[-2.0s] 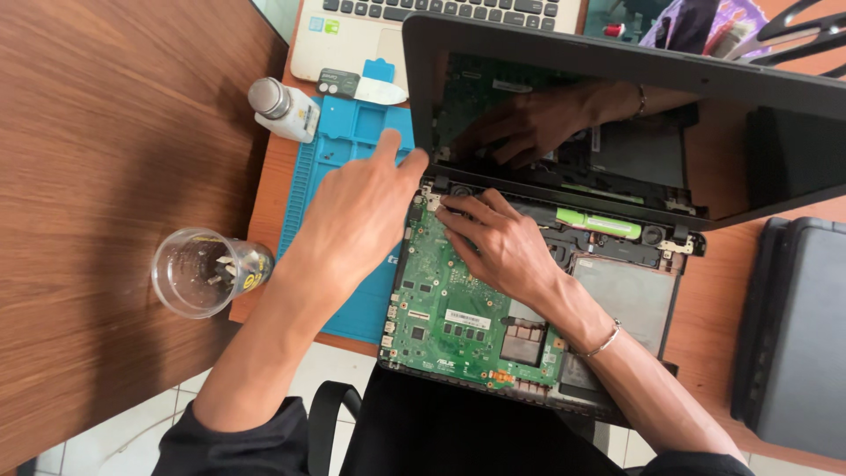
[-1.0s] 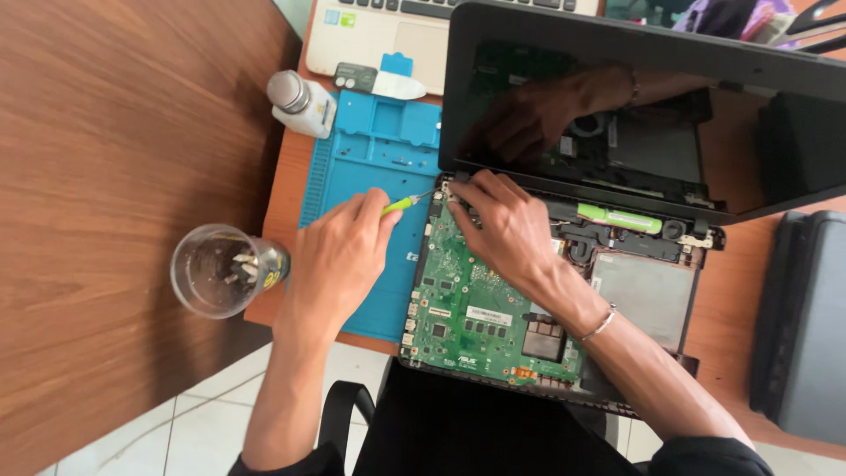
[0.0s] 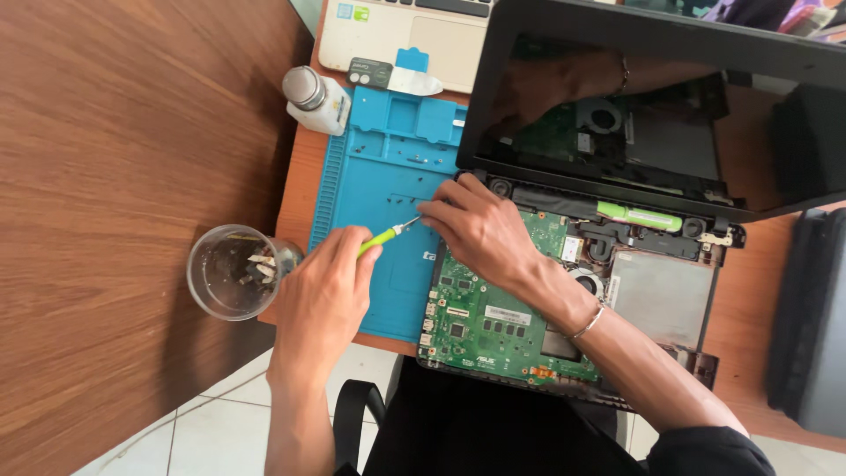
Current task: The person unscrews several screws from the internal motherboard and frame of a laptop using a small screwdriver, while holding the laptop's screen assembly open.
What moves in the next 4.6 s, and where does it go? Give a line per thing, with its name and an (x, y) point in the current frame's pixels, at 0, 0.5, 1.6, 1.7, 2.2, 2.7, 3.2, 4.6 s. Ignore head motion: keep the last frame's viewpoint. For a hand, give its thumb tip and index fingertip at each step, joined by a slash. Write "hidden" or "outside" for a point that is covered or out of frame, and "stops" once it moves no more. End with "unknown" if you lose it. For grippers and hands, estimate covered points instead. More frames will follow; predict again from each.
small green screwdriver: (381, 238) (363, 234) (420, 254) (419, 256) (415, 255) (413, 238) (327, 221) (348, 217)
left hand: (375, 246)/(362, 245) (361, 247)/(345, 254) (407, 262)/(421, 264) (406, 262)/(421, 264) (406, 262)/(421, 265) (403, 248)/(411, 244) (336, 220)/(328, 205) (341, 229)/(339, 209)
right hand: (428, 223)/(424, 208) (426, 223)/(413, 202) (657, 268)/(673, 260) (674, 269)/(699, 260) (684, 274)/(724, 245) (684, 266)/(727, 240) (459, 233)/(456, 202) (426, 210)/(420, 166)

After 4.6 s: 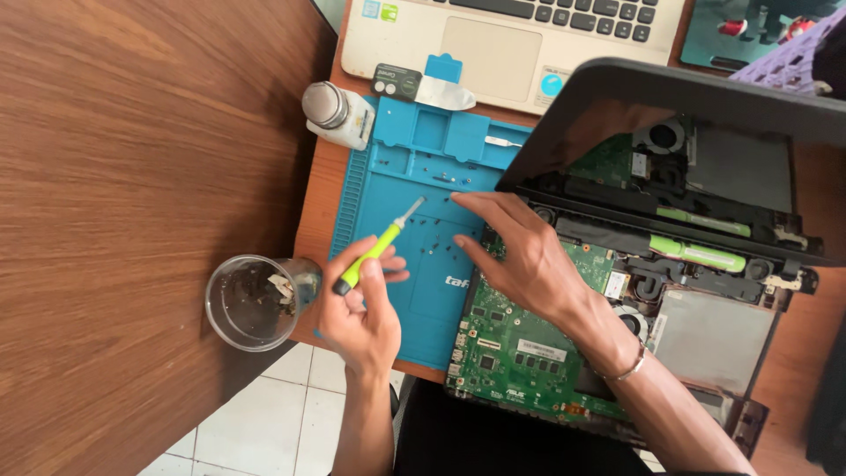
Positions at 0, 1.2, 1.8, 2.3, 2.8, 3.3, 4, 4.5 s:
small green screwdriver: (378, 247) (447, 324) (467, 260) (485, 224) (499, 216) hidden hidden hidden
left hand: (371, 261)/(368, 238) (450, 324)/(444, 310) (473, 262)/(460, 261) (484, 228)/(470, 220) (494, 216)/(482, 209) (486, 224)/(504, 194) (485, 227)/(498, 202) (503, 221)/(472, 210)
right hand: (460, 242)/(457, 197) (497, 293)/(502, 279) (522, 286)/(533, 246) (518, 273)/(517, 234) stops

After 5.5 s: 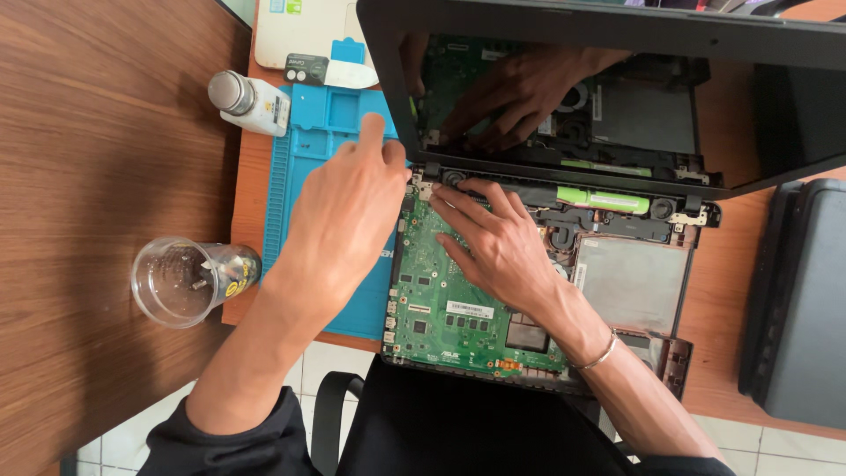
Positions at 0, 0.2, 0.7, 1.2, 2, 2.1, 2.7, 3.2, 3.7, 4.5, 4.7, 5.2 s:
left hand: (388, 181)/(380, 168) (392, 190)/(401, 166) (380, 182)/(377, 172) (379, 189)/(381, 169) (383, 183)/(377, 173) (386, 188)/(388, 177) (381, 190)/(390, 168) (392, 187)/(405, 161) (389, 192)/(404, 161) (399, 179)/(404, 168) (406, 168)/(401, 164) (414, 172)/(400, 168)

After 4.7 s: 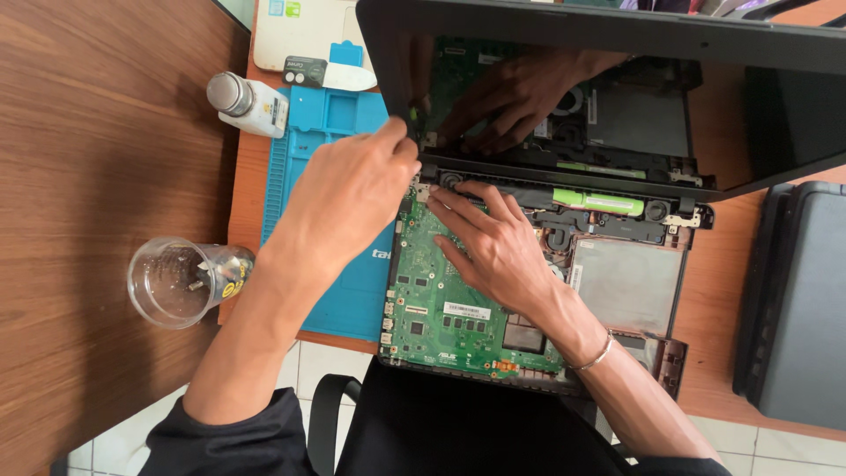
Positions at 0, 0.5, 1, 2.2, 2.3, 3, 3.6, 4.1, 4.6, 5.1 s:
small green screwdriver: hidden hidden hidden hidden hidden hidden hidden (379, 189) (321, 234) (278, 231)
left hand: (402, 168)/(396, 164) (409, 172)/(395, 168) (382, 178)/(388, 157) (396, 184)/(379, 160) (374, 184)/(380, 161) (374, 183)/(377, 156) (376, 186)/(383, 163) (383, 197)/(360, 192) (325, 243)/(305, 238) (282, 238)/(259, 244)
right hand: (439, 242)/(433, 201) (440, 241)/(431, 200) (439, 240)/(432, 201) (437, 240)/(430, 202) (437, 242)/(429, 202) (438, 241)/(431, 203) (439, 242)/(431, 202) (437, 243)/(431, 206) (377, 239)/(371, 212) (362, 232)/(363, 219)

